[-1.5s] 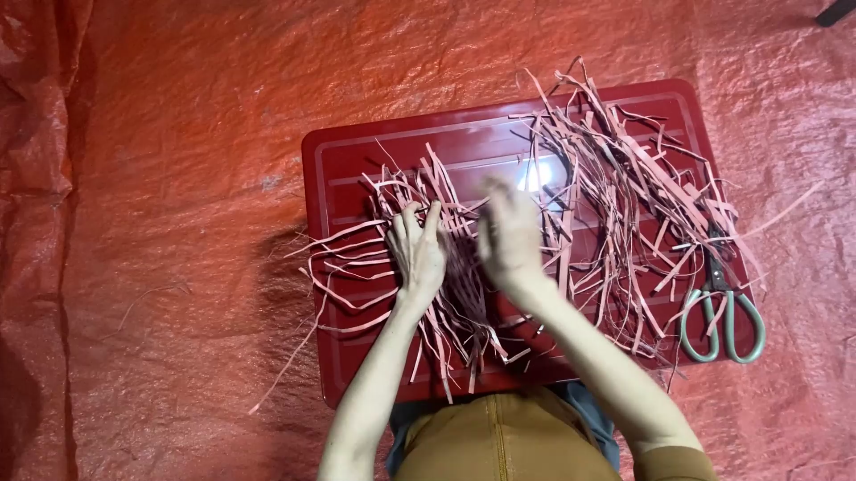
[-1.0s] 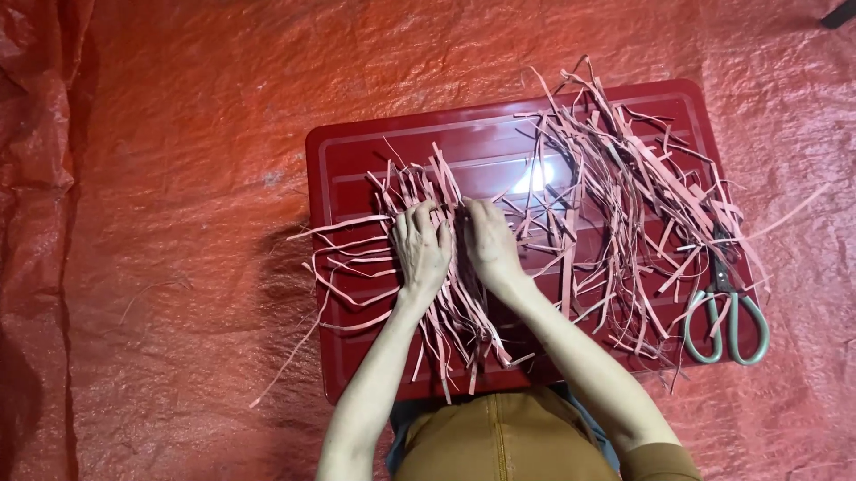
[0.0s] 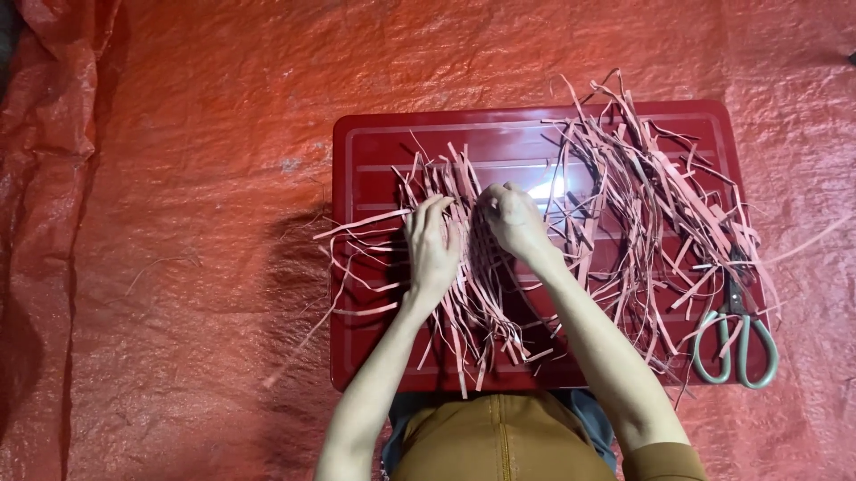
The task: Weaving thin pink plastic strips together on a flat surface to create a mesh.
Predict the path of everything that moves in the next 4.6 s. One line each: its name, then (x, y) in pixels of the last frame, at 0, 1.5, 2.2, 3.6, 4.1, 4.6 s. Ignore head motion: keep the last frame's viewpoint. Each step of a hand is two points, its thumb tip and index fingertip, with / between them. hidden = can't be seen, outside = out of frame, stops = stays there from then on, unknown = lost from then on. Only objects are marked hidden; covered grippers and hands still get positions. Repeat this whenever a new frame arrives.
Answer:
left hand: (453, 221)/(453, 199) (437, 243)/(417, 224) (485, 238)/(485, 213) (480, 216)/(479, 220) (490, 211)/(483, 209) (491, 210)/(482, 209)
right hand: (487, 215)/(483, 204) (511, 234)/(503, 213) (509, 231)/(502, 215) (499, 216)/(493, 208) (502, 213)/(497, 205) (490, 208)/(497, 201)

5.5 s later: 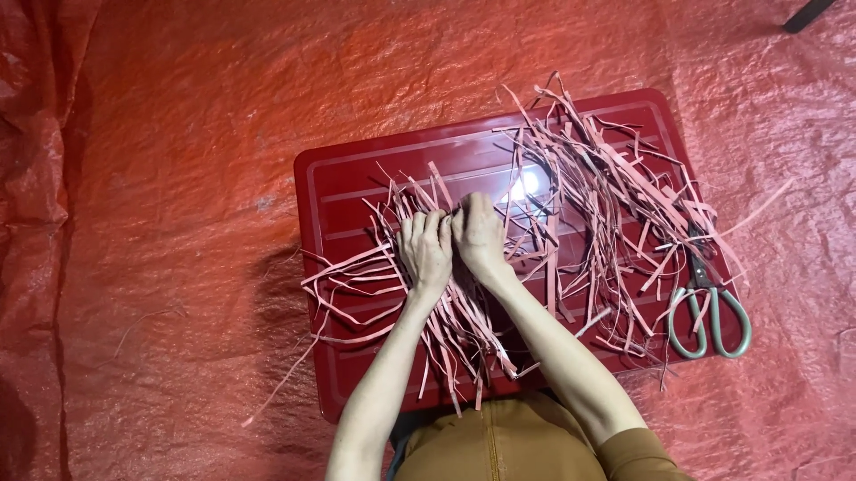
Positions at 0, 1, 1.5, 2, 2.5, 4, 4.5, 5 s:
left hand: (448, 220)/(444, 220) (417, 273)/(401, 246) (431, 282)/(393, 249) (429, 283)/(389, 248) (430, 282)/(390, 250) (452, 280)/(427, 242) (462, 286)/(434, 244) (455, 287)/(434, 242)
right hand: (460, 215)/(464, 209) (480, 226)/(465, 211) (436, 260)/(439, 225) (436, 259)/(437, 222) (436, 260)/(441, 229) (457, 277)/(459, 244) (472, 269)/(470, 251) (470, 268)/(465, 248)

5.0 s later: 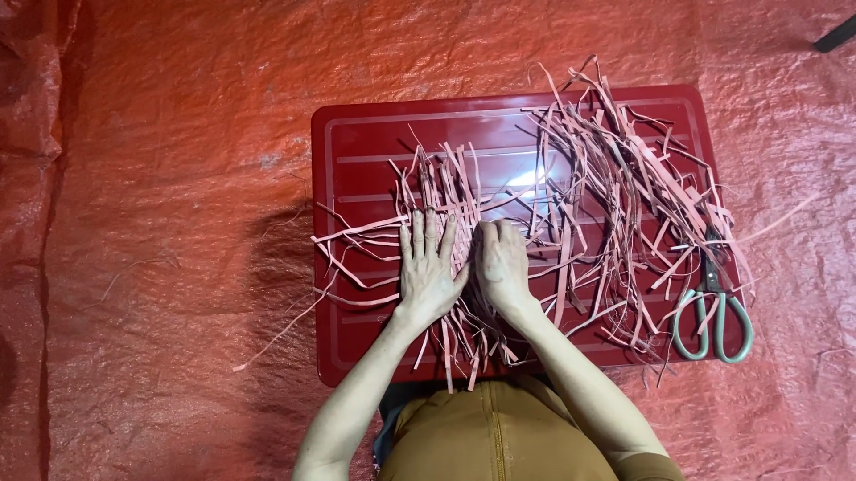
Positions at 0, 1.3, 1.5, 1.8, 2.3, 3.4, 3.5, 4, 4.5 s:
left hand: (468, 266)/(452, 218) (460, 246)/(437, 206) (460, 247)/(439, 210) (460, 247)/(447, 211) (466, 243)/(447, 205) (461, 244)/(450, 209) (459, 244)/(451, 206) (435, 248)/(410, 214) (436, 246)/(409, 217)
right hand: (484, 249)/(482, 227) (477, 228)/(479, 208) (474, 233)/(472, 196) (475, 237)/(478, 192) (472, 238)/(471, 197) (468, 239)/(458, 208) (472, 237)/(458, 209) (479, 232)/(451, 204) (480, 230)/(454, 207)

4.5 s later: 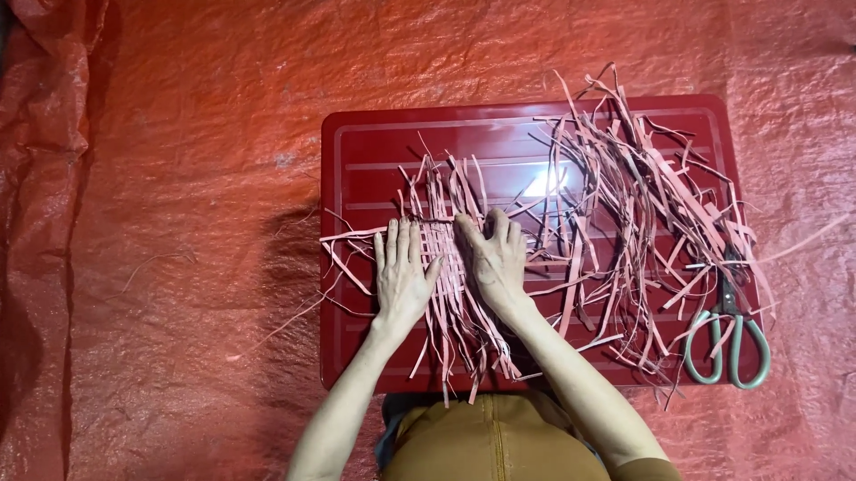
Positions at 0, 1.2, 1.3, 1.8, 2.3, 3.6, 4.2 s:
left hand: (443, 258)/(416, 227) (433, 229)/(431, 229) (409, 219)/(413, 219) (441, 254)/(434, 227) (455, 267)/(440, 230) stops
right hand: (487, 243)/(461, 219) (486, 242)/(465, 223) (486, 243)/(465, 224) (480, 242)/(461, 222) (472, 242)/(461, 221) (463, 256)/(453, 222) (464, 256)/(452, 224)

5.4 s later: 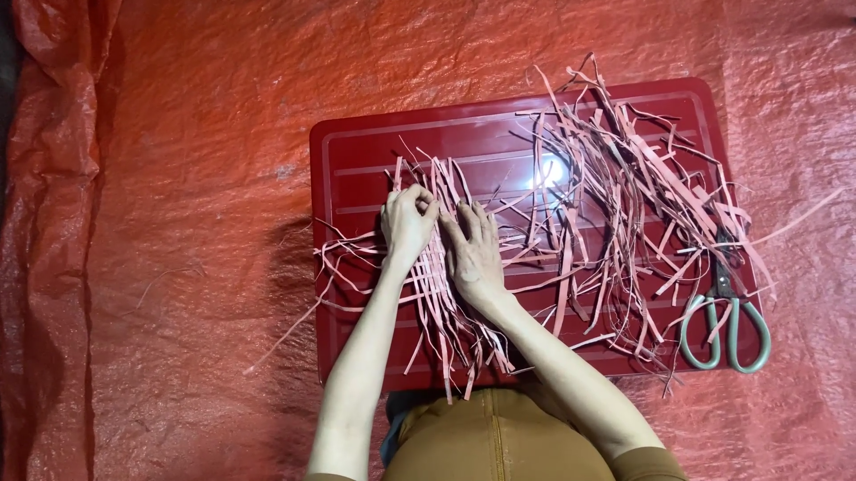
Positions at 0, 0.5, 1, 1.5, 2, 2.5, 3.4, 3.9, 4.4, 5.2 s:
left hand: (437, 205)/(432, 206) (436, 206)/(433, 191) (435, 208)/(429, 192) (434, 213)/(432, 206) (440, 217)/(434, 182) (404, 237)/(410, 212) (434, 262)/(406, 227) (434, 261)/(405, 227) (396, 251)/(385, 224) (403, 261)/(399, 225)
right hand: (449, 251)/(444, 220) (447, 251)/(442, 224) (447, 253)/(440, 222) (447, 254)/(442, 228) (446, 255)/(441, 226) (447, 253)/(439, 223) (448, 249)/(444, 210) (449, 249)/(449, 215) (455, 241)/(454, 206) (449, 251)/(445, 221)

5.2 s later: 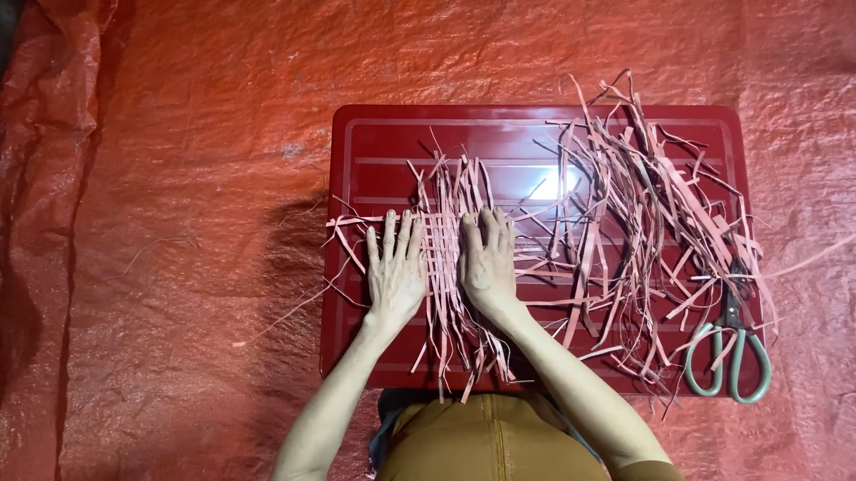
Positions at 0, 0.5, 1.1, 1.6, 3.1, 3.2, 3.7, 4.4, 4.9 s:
left hand: (420, 258)/(420, 222) (424, 258)/(424, 222) (423, 258)/(422, 226) (465, 266)/(462, 228) (478, 274)/(470, 228) (479, 275)/(469, 228) (432, 231)/(435, 191) (461, 282)/(462, 238) (443, 305)/(450, 262)
right hand: (467, 253)/(467, 222) (466, 254)/(466, 221) (495, 240)/(486, 205) (498, 262)/(490, 235) (517, 252)/(500, 208) (521, 253)/(504, 211) (527, 250)/(511, 217) (495, 270)/(482, 247) (477, 297)/(469, 264)

